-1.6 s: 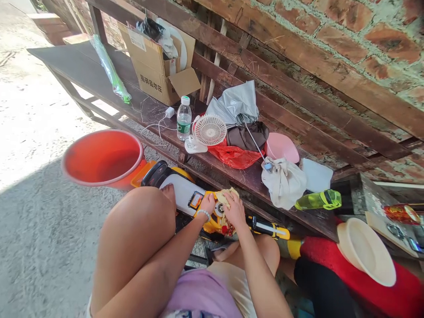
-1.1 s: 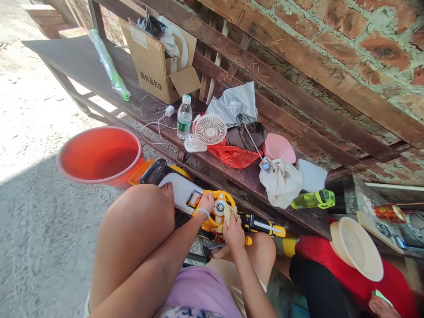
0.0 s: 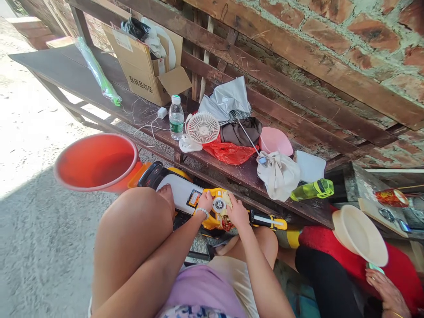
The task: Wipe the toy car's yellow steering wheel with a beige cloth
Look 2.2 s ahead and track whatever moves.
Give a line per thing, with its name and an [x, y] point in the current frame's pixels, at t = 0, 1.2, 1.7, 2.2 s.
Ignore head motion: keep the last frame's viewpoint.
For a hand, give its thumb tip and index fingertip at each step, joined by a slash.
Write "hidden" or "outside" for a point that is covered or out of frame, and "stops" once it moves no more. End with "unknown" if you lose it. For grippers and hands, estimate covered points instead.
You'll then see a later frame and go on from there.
beige cloth with a red print: [227, 205] [253, 220] [255, 219] [256, 219]
right hand: [229, 206]/[230, 193] [254, 224]/[257, 214] unknown

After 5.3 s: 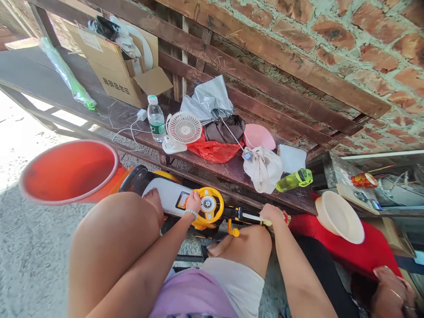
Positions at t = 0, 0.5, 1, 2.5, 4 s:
beige cloth with a red print: [267, 221] [250, 216] [232, 204] [239, 212] [245, 206]
right hand: [260, 214]/[260, 214] [243, 208]/[240, 209] [233, 205]/[228, 201] [242, 208]/[241, 204] [246, 204]/[247, 200]

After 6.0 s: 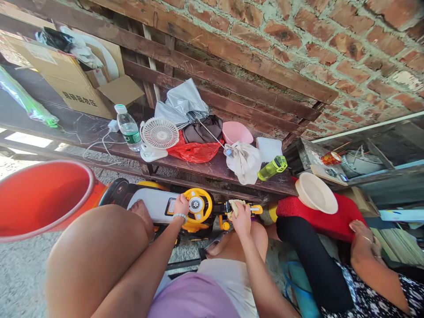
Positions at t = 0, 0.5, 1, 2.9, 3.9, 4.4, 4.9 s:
beige cloth with a red print: [235, 208] [247, 208] [248, 209] [230, 213] [229, 220] stops
right hand: [236, 211]/[236, 202] [248, 209]/[250, 202] [249, 209]/[249, 202] [234, 213]/[232, 201] [232, 222]/[230, 217] [232, 217]/[234, 211] [231, 218]/[231, 212]

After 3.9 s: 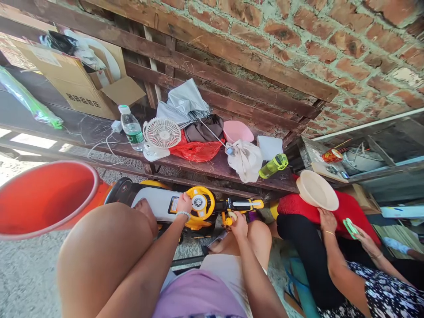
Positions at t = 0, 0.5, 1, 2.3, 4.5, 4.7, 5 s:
beige cloth with a red print: [231, 217] [233, 215] [233, 216] [239, 209] [233, 213] [232, 211] [231, 207]
right hand: [234, 219]/[232, 214] [234, 214]/[236, 208] [234, 215]/[233, 209] [238, 206]/[238, 204] [223, 198]/[225, 202] [224, 195]/[226, 200] [230, 197]/[229, 199]

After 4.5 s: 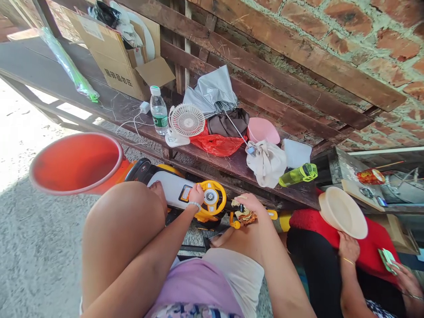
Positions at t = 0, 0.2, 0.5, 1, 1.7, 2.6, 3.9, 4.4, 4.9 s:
beige cloth with a red print: [244, 215] [243, 212] [242, 208] [256, 218] [251, 196] [231, 187] [219, 194] [253, 186] [246, 196]
right hand: [236, 197]/[237, 201] [238, 195]/[238, 199] [243, 198]/[241, 200] [263, 205]/[262, 209] [258, 195]/[260, 191] [234, 195]/[233, 192] [220, 208]/[216, 201] [257, 188]/[260, 188] [249, 199]/[251, 193]

